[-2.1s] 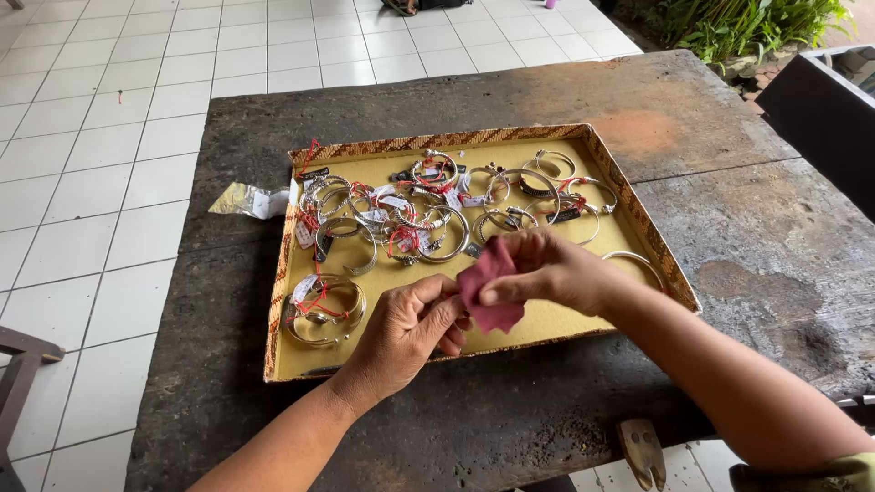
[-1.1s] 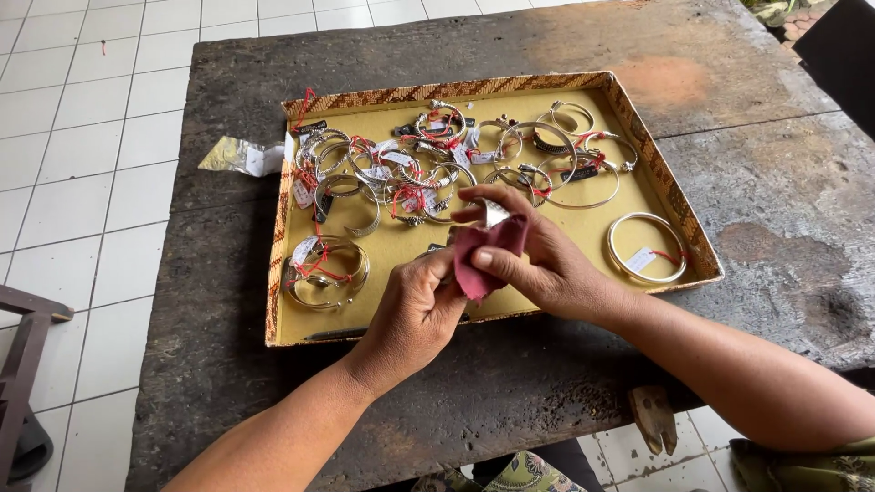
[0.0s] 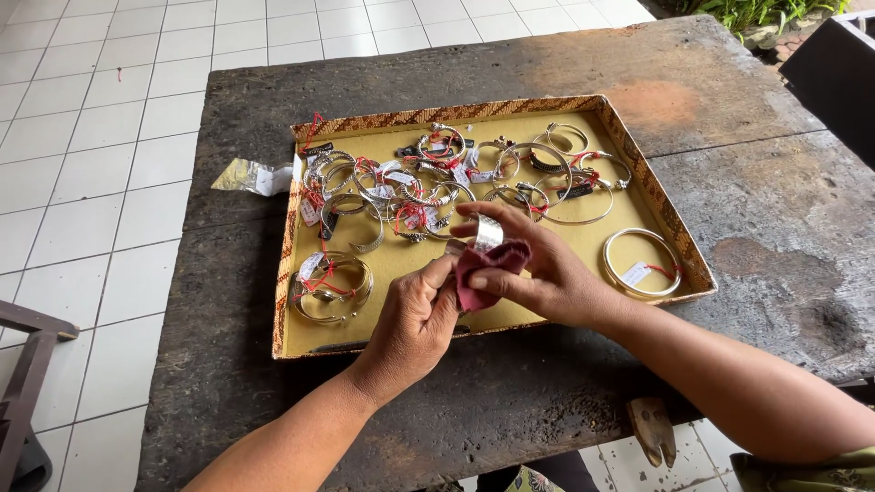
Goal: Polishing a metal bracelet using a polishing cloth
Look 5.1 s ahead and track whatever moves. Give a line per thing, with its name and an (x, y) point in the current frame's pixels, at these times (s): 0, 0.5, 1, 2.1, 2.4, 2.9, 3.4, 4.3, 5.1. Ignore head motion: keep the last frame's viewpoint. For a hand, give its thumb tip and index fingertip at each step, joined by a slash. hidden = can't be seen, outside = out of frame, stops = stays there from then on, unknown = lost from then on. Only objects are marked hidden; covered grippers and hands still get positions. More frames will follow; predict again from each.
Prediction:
maroon polishing cloth: (487, 273) (489, 297) (494, 293) (492, 288) (512, 225) (510, 219) (512, 239) (529, 292) (537, 261)
wide textured silver cuff bracelet: (481, 236) (492, 252) (498, 254) (494, 250) (493, 265) (496, 261) (482, 260) (501, 254) (480, 256)
left hand: (468, 274)/(479, 284) (482, 280)/(485, 291) (489, 290)/(490, 303) (479, 285)/(486, 293) (487, 282)/(499, 296) (488, 279)/(501, 292) (481, 280)/(497, 289) (480, 302)/(504, 274) (487, 302)/(509, 291)
right hand: (467, 288)/(458, 205) (481, 324)/(470, 231) (485, 318)/(476, 238) (478, 308)/(472, 231) (503, 234)/(500, 230) (510, 221)/(504, 224) (513, 236)/(499, 223) (525, 305)/(488, 242) (544, 259)/(502, 273)

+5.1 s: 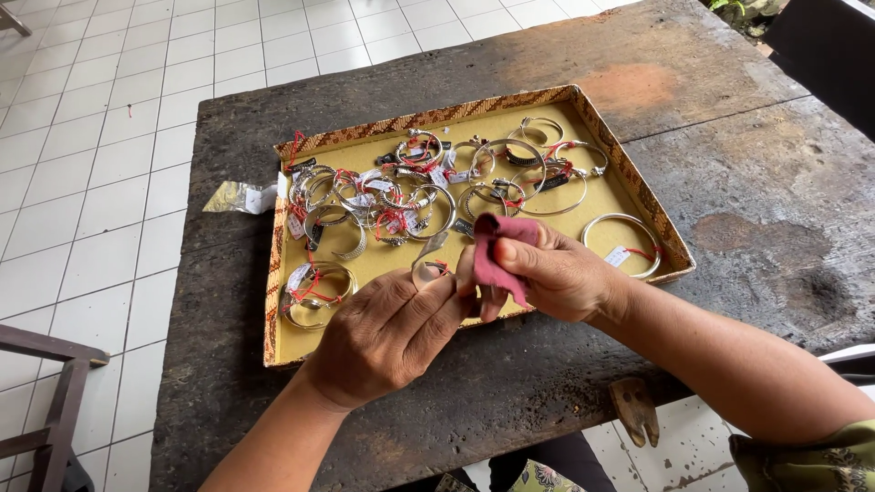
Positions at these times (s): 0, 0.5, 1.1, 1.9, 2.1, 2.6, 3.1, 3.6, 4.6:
maroon polishing cloth: (498, 257) (464, 280) (472, 232) (471, 297) (500, 276) (488, 267) (488, 269) (486, 278) (494, 257)
wide textured silver cuff bracelet: (440, 257) (458, 246) (446, 263) (462, 284) (467, 289) (454, 286) (454, 288) (456, 294) (464, 280)
left hand: (448, 300)/(469, 287) (453, 292)/(463, 279) (446, 285)/(463, 281) (459, 301)/(469, 306) (457, 300)/(475, 300) (451, 289)/(468, 287) (453, 287)/(470, 284) (455, 289)/(472, 288) (453, 287)/(470, 281)
right hand: (501, 254)/(468, 271) (452, 289)/(446, 254) (466, 233)/(444, 204) (464, 325)/(483, 300) (496, 279)/(507, 279) (482, 273)/(486, 270) (482, 275)/(481, 274) (475, 288)/(471, 290) (479, 268)/(474, 267)

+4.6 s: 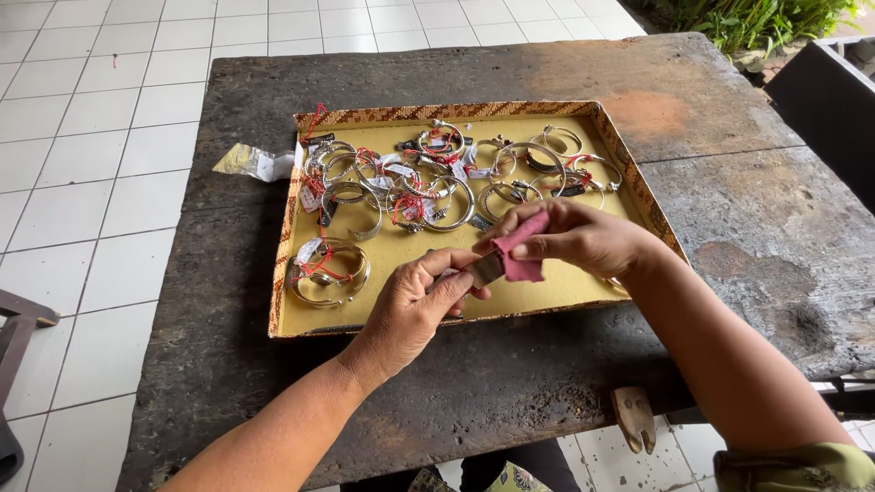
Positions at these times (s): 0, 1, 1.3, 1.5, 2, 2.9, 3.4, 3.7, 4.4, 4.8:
maroon polishing cloth: (521, 249) (518, 216) (515, 199) (451, 223) (467, 224) (470, 233) (471, 237) (491, 210) (483, 209) (482, 216)
wide textured silver cuff bracelet: (487, 268) (485, 247) (478, 241) (461, 254) (471, 285) (470, 280) (494, 253) (507, 233) (499, 233) (491, 239)
left hand: (475, 273)/(492, 271) (472, 264)/(483, 268) (468, 255)/(477, 259) (462, 247)/(472, 251) (475, 268)/(482, 266) (471, 253)/(483, 268) (493, 289)/(480, 299) (500, 257)/(518, 272) (494, 254)/(505, 268) (488, 256)/(499, 263)
right hand: (506, 258)/(498, 257) (518, 215)/(500, 215) (492, 212)/(486, 187) (473, 238)/(451, 223) (483, 245)/(455, 241) (476, 244)/(446, 235) (493, 242)/(465, 222) (524, 224)/(492, 191) (501, 219)/(480, 198) (478, 230)/(475, 201)

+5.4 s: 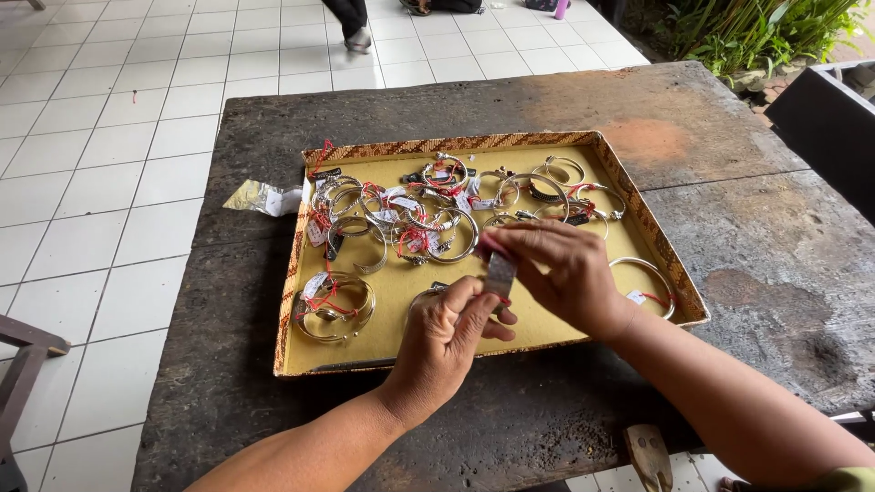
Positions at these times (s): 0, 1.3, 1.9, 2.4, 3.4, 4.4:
right hand: (497, 250)/(487, 236) (503, 251)/(480, 239) (493, 253)/(466, 244) (485, 264)/(480, 240) (488, 265)/(478, 245) (487, 264)/(481, 237)

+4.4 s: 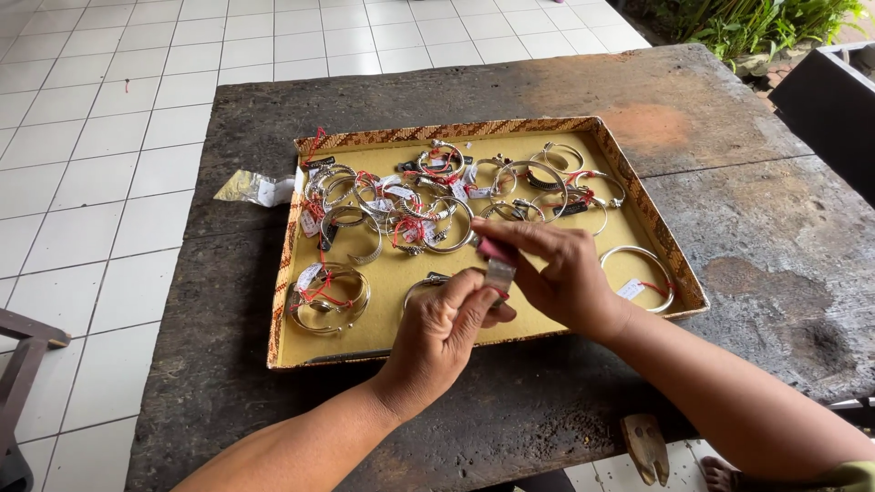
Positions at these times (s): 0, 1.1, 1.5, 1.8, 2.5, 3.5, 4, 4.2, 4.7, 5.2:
maroon polishing cloth: (496, 250) (475, 276) (475, 272) (492, 238) (506, 235) (419, 259) (428, 233) (430, 236) (444, 257) (439, 279)
wide textured silver cuff bracelet: (499, 275) (487, 298) (488, 296) (502, 267) (466, 255) (402, 249) (408, 229) (408, 222) (407, 250) (397, 258)
left hand: (496, 293)/(499, 304) (482, 280)/(495, 294) (482, 278)/(500, 292) (493, 287)/(493, 307) (433, 246)/(451, 267) (365, 219)/(404, 209) (400, 243)/(423, 207) (385, 224)/(414, 197) (396, 256)/(367, 215) (344, 222)/(390, 223)
right hand: (485, 253)/(479, 226) (495, 286)/(464, 252) (486, 279)/(469, 248) (510, 251)/(481, 225) (523, 238)/(483, 249) (393, 280)/(394, 279) (403, 240)/(413, 265) (405, 249)/(423, 268) (427, 269)/(428, 267) (419, 286)/(415, 276)

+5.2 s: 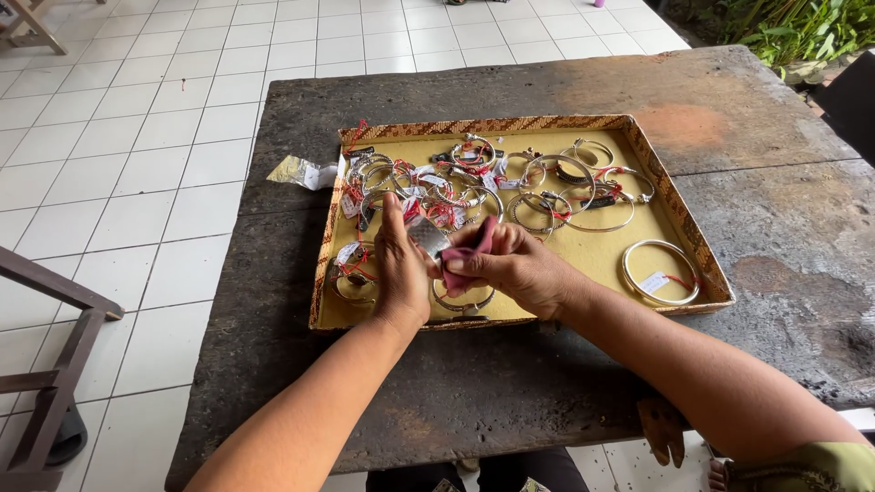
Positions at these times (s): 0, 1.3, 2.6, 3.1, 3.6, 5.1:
maroon polishing cloth: (468, 260) (479, 258) (487, 250) (487, 253) (491, 250) (479, 249)
wide textured silver cuff bracelet: (429, 239) (434, 237) (443, 238) (450, 247) (443, 237) (436, 229)
left hand: (384, 203)/(424, 208) (398, 210)/(432, 232) (419, 203)/(435, 241) (426, 215)/(448, 252) (407, 198)/(428, 228) (400, 185)/(419, 219)
right hand: (448, 265)/(445, 256) (450, 264)/(449, 259) (459, 254)/(459, 257) (466, 259)/(470, 263) (467, 250)/(467, 252) (462, 246)/(456, 244)

